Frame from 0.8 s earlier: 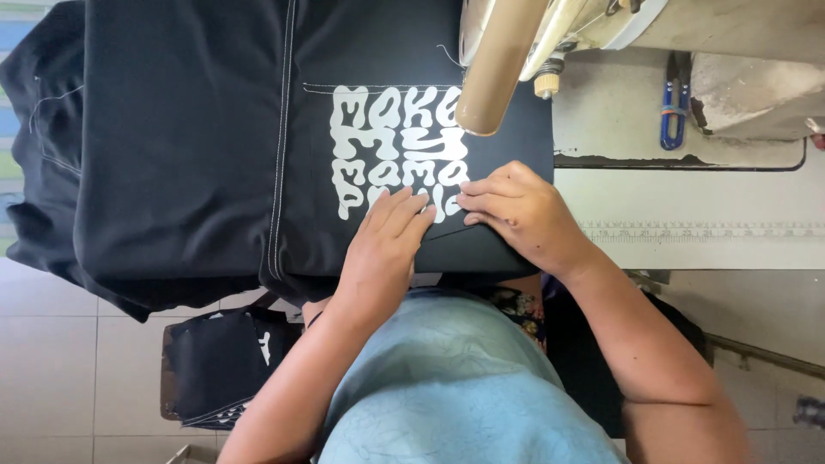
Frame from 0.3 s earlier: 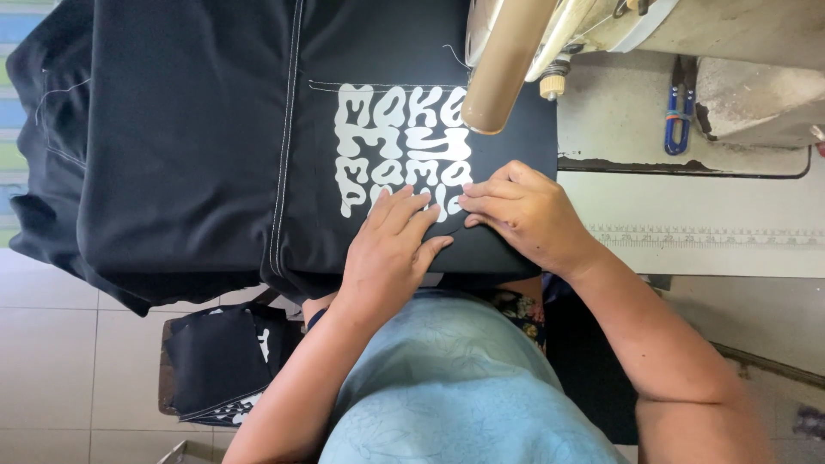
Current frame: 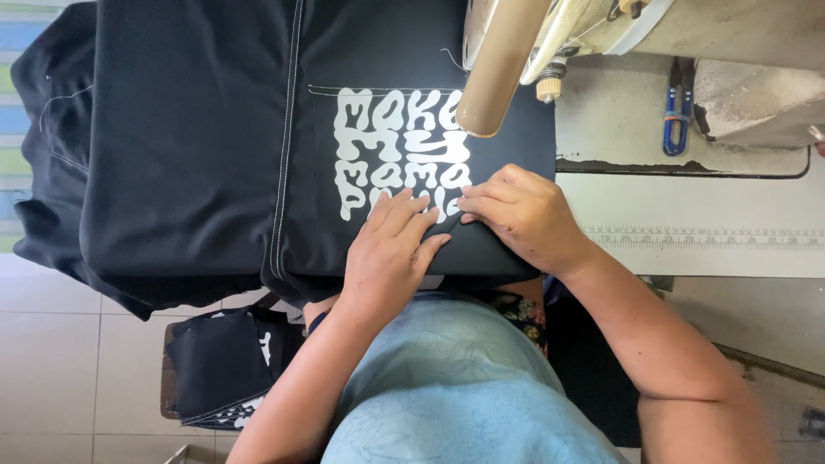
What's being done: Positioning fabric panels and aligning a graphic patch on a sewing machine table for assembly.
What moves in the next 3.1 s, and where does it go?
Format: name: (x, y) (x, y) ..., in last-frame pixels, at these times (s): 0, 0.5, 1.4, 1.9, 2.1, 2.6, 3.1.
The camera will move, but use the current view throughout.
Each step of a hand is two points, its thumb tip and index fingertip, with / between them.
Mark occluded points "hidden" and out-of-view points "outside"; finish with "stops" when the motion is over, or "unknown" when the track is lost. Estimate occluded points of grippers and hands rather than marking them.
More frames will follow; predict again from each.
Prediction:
black fabric panel with white seam: (291, 131) (302, 124) (300, 133) (301, 132) (303, 128) (304, 129) (308, 83)
black patch with white lettering: (393, 156) (397, 158) (395, 152) (394, 151) (395, 149) (388, 136) (394, 85)
left hand: (447, 236)/(434, 212) (444, 218)/(448, 203) (431, 233)/(464, 203) (433, 232)/(465, 203) (434, 229)/(466, 201) (429, 212)/(457, 183) (430, 162)/(455, 141)
right hand: (462, 207)/(464, 208) (469, 235)/(467, 209) (529, 304)/(513, 268) (528, 285)/(511, 248) (530, 277)/(515, 243) (534, 264)/(524, 218) (538, 234)/(532, 198)

